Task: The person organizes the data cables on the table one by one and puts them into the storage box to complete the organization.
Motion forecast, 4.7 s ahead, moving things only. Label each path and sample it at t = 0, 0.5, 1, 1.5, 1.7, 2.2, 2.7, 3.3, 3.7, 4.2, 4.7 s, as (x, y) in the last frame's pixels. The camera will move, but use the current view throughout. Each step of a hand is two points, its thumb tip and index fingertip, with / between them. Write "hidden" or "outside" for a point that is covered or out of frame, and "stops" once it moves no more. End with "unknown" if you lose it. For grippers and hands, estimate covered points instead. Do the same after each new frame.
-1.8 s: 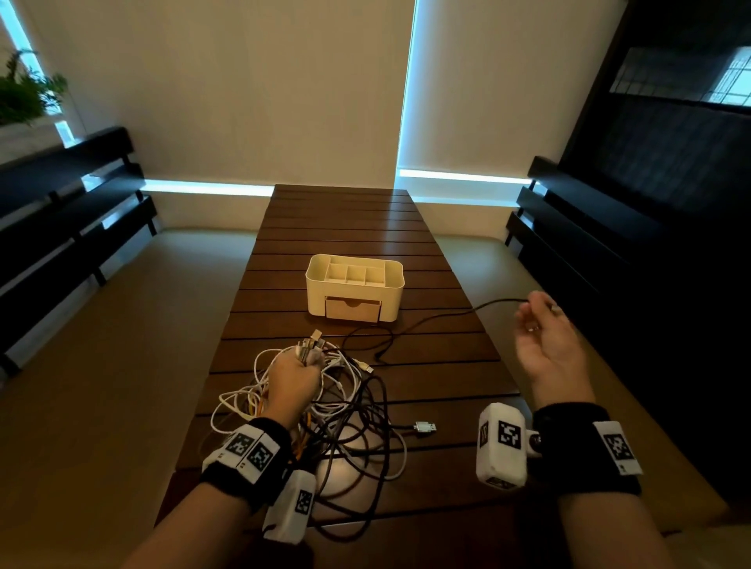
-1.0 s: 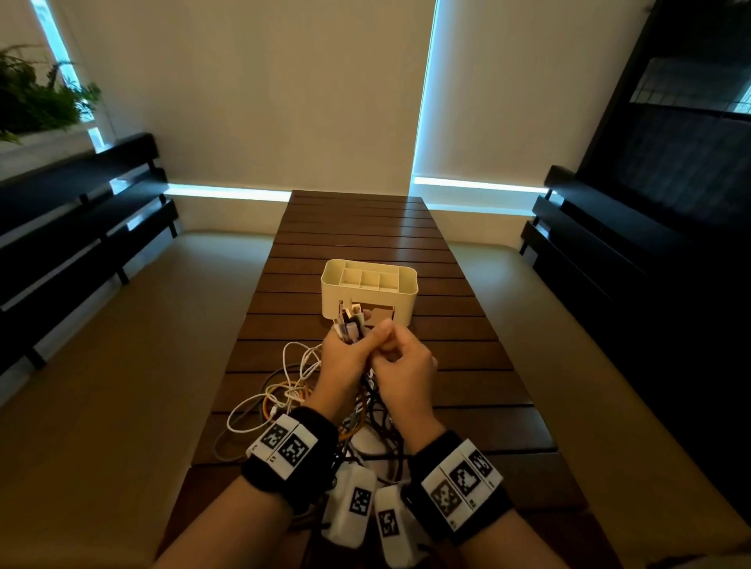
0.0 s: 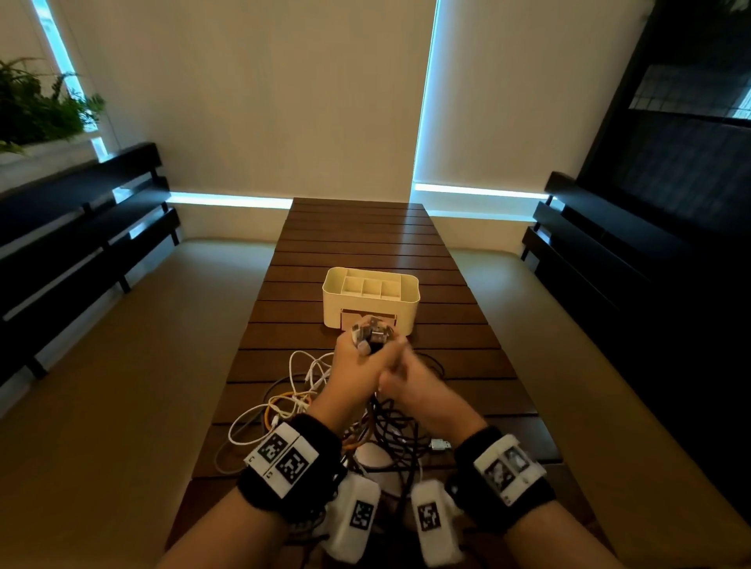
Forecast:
bundle of white, black and orange data cables: (352, 405) (375, 387) (419, 412) (421, 401) (419, 386) (400, 377) (390, 384) (387, 389) (382, 365) (372, 364) (366, 364)
left hand: (402, 339)/(396, 330) (384, 292)/(384, 301) (429, 382)/(434, 299) (424, 363)/(424, 320) (397, 337)/(407, 317) (395, 287)/(399, 305) (421, 332)/(408, 318) (388, 294)/(388, 297) (364, 266)/(357, 292) (319, 268)/(318, 305) (317, 258)/(317, 295)
right hand: (365, 368)/(370, 321) (375, 348)/(377, 359) (396, 345)/(394, 346) (413, 352)/(405, 323) (423, 344)/(419, 346) (390, 319)/(377, 320) (362, 343)/(368, 341) (382, 405)/(390, 351) (399, 364)/(393, 351) (424, 432)/(407, 364) (385, 366)/(372, 359)

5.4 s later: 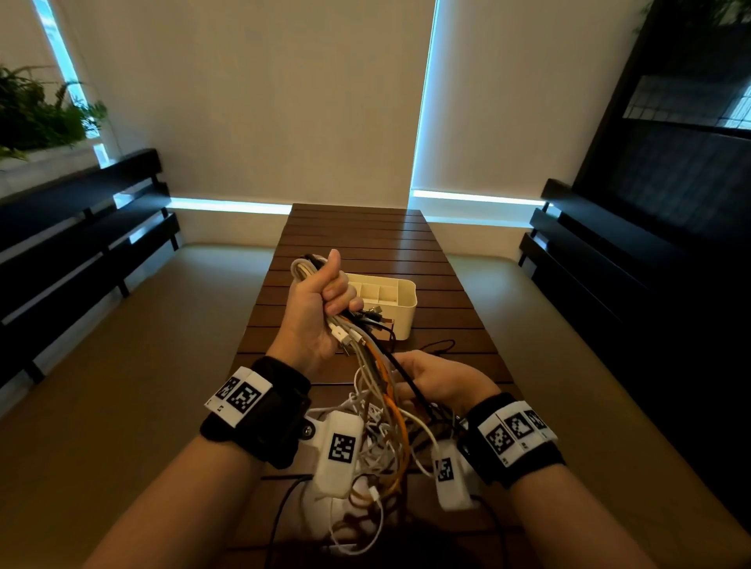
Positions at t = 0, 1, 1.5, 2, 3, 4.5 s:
bundle of white, black and orange data cables: (366, 364) (333, 350) (333, 306) (349, 306) (337, 301) (277, 319)
left hand: (333, 250)/(327, 287) (250, 219)/(250, 250) (266, 192)/(267, 226) (276, 204)/(282, 243) (193, 217)/(200, 247) (106, 212)/(118, 247)
right hand: (380, 390)/(366, 385) (466, 353)/(462, 367) (343, 423)/(331, 359) (347, 354)/(347, 360) (467, 310)/(466, 345) (468, 400)/(467, 350)

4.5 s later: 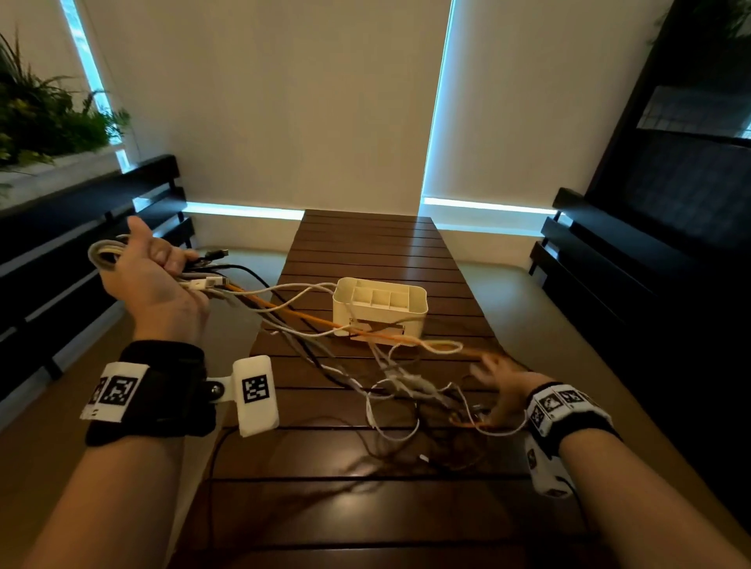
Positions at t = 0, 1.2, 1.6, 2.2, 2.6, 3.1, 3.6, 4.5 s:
bundle of white, black and orange data cables: (293, 323) (306, 334) (336, 284) (364, 206) (376, 257) (421, 281) (348, 253) (366, 271)
left hand: (137, 217)/(148, 250) (202, 213)/(209, 239) (210, 172)/(205, 191) (189, 47)/(202, 43) (368, 131)/(355, 119) (429, 273)/(414, 276) (342, 206)/(336, 220) (360, 200)/(349, 215)
right hand: (479, 408)/(478, 358) (372, 470)/(372, 420) (449, 318)/(461, 312) (491, 292)/(505, 297) (475, 279)/(482, 284) (460, 224)/(467, 226) (511, 316)/(512, 301) (397, 267)/(398, 279)

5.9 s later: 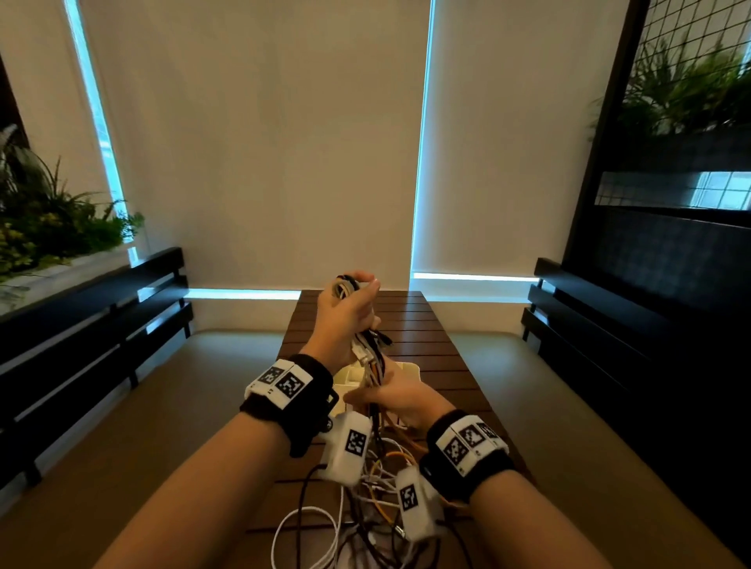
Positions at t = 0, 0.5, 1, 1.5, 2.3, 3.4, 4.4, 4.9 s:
bundle of white, black and orange data cables: (370, 370) (372, 384) (368, 385) (373, 396) (383, 420) (392, 415) (380, 396) (378, 398)
left hand: (377, 283)/(371, 281) (366, 300)/(356, 309) (368, 289)/(359, 296) (373, 303)/(363, 314) (388, 344)/(374, 369) (388, 414)/(396, 389) (385, 370)/(387, 361) (406, 363)/(400, 367)
right hand: (345, 398)/(344, 367) (386, 430)/(386, 424) (379, 339)/(343, 395) (355, 415)/(366, 424) (387, 378)/(384, 374) (415, 421)/(402, 405) (387, 354)/(385, 348) (401, 339)/(376, 343)

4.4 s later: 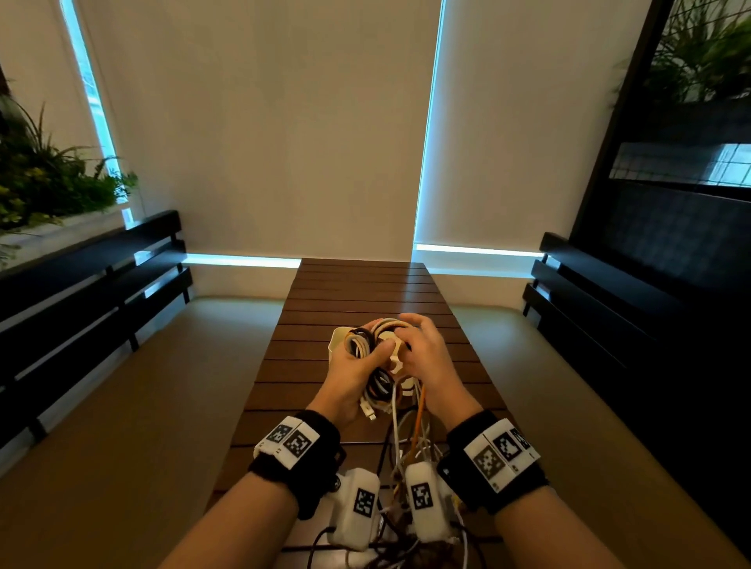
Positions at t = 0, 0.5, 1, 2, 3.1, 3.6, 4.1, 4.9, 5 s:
bundle of white, black and orange data cables: (385, 366) (383, 369) (380, 371) (382, 327) (377, 363) (386, 370) (391, 393) stops
left hand: (391, 340)/(392, 332) (413, 334)/(406, 337) (394, 332)/(387, 332) (386, 262)/(377, 271) (394, 302)/(379, 294) (414, 330)/(400, 318) (406, 364)/(400, 362) (418, 371)/(415, 364) (415, 380)/(411, 369)
right hand: (393, 324)/(391, 317) (411, 308)/(381, 312) (404, 329)/(385, 328) (409, 403)/(414, 405) (421, 350)/(418, 390) (393, 357)/(382, 377) (414, 344)/(409, 355) (417, 319)/(361, 345) (408, 328)/(363, 347)

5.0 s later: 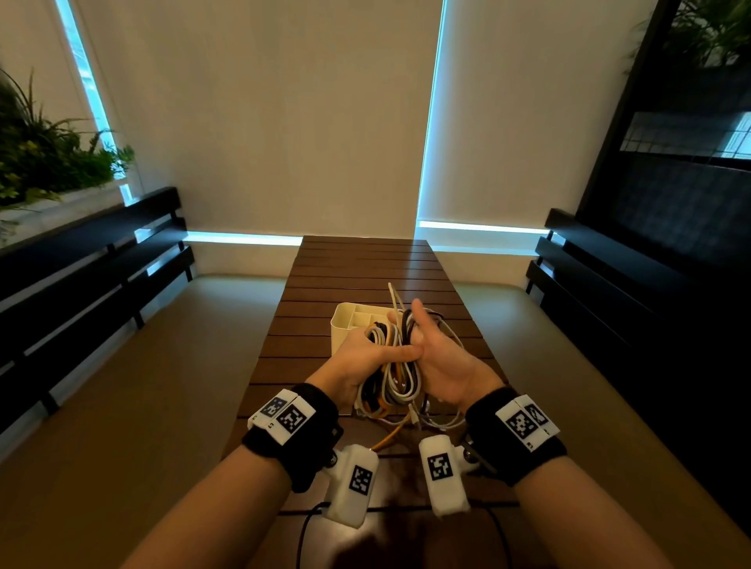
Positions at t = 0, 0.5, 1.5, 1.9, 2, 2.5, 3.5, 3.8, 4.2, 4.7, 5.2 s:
bundle of white, black and orange data cables: (394, 367) (389, 383) (360, 295) (345, 277) (348, 282) (355, 294) (346, 268) (354, 249) (353, 246) (338, 259) (354, 247)
left hand: (418, 352)/(415, 341) (411, 374)/(414, 361) (361, 269)/(358, 266) (333, 238)/(335, 241) (339, 244)/(343, 246) (345, 257)/(354, 261) (355, 242)/(356, 239) (351, 213)/(358, 228) (346, 200)/(354, 212) (326, 211)/(337, 217) (348, 206)/(361, 211)
right hand: (412, 300)/(367, 320) (395, 355)/(396, 299) (418, 361)/(433, 365) (434, 351)/(427, 358) (429, 373)/(436, 370) (434, 401)/(451, 379) (416, 358)/(407, 353) (359, 340)/(386, 302) (412, 327)/(420, 311) (467, 314)/(451, 328) (491, 358)/(484, 361)

